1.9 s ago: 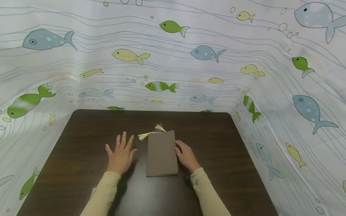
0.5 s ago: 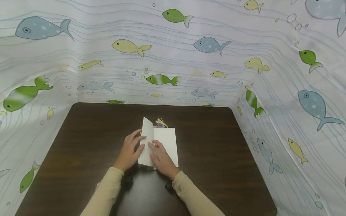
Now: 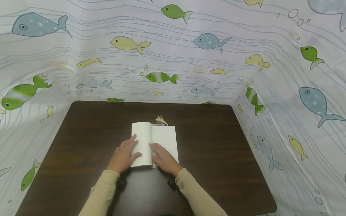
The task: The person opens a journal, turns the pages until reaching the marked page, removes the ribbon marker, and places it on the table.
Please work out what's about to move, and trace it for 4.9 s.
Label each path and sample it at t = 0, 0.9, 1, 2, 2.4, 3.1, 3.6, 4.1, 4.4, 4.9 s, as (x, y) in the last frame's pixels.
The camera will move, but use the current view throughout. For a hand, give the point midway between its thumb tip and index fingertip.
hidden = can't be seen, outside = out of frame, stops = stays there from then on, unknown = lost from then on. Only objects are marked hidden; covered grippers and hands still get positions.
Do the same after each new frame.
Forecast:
left hand: (136, 147) (135, 150) (135, 150) (138, 151) (138, 150) (123, 140) (137, 151) stops
right hand: (147, 151) (168, 156) (168, 156) (167, 146) (152, 150) (140, 160) (145, 159) (166, 156) (167, 155) (166, 153)

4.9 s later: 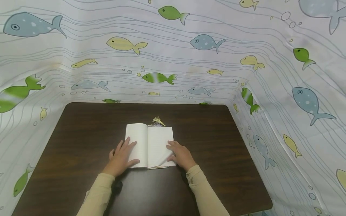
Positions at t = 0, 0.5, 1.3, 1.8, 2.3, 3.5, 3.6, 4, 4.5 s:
right hand: (164, 154) (167, 148) (159, 150) (144, 160) (142, 159) (159, 157) (163, 156) (167, 156) (166, 154)

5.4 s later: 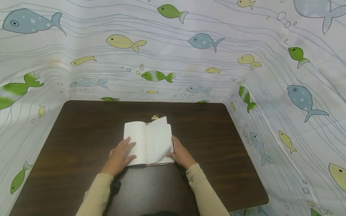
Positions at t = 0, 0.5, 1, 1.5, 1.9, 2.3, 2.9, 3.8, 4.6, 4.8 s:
left hand: (132, 151) (132, 150) (132, 150) (124, 145) (125, 142) (132, 150) stops
right hand: (166, 146) (156, 156) (145, 164) (139, 164) (139, 163) (147, 158) (163, 153) (163, 151) (159, 144) (151, 148)

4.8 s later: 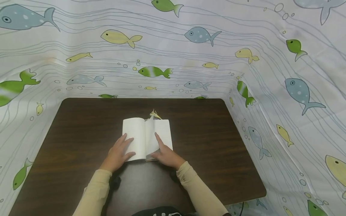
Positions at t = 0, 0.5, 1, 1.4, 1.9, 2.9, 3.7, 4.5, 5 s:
left hand: (130, 147) (126, 144) (118, 136) (127, 145) stops
right hand: (149, 144) (138, 158) (138, 158) (139, 157) (152, 151) (162, 149) (162, 147) (165, 153) (163, 146)

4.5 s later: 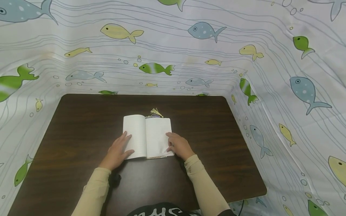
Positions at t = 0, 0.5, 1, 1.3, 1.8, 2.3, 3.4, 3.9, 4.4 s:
right hand: (166, 151) (164, 144) (169, 132) (164, 133) (146, 146) (142, 155) (141, 155) (154, 151) (164, 147)

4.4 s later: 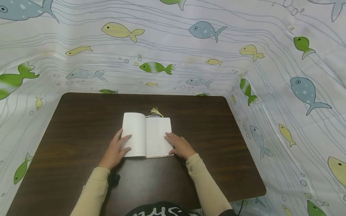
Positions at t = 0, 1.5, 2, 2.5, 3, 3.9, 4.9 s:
red bookmark with purple tassel: hidden (153, 134) (153, 134) (153, 134) (150, 137) (148, 136) (198, 130)
right hand: (164, 146) (148, 144) (137, 155) (137, 154) (147, 141) (151, 137) (201, 134)

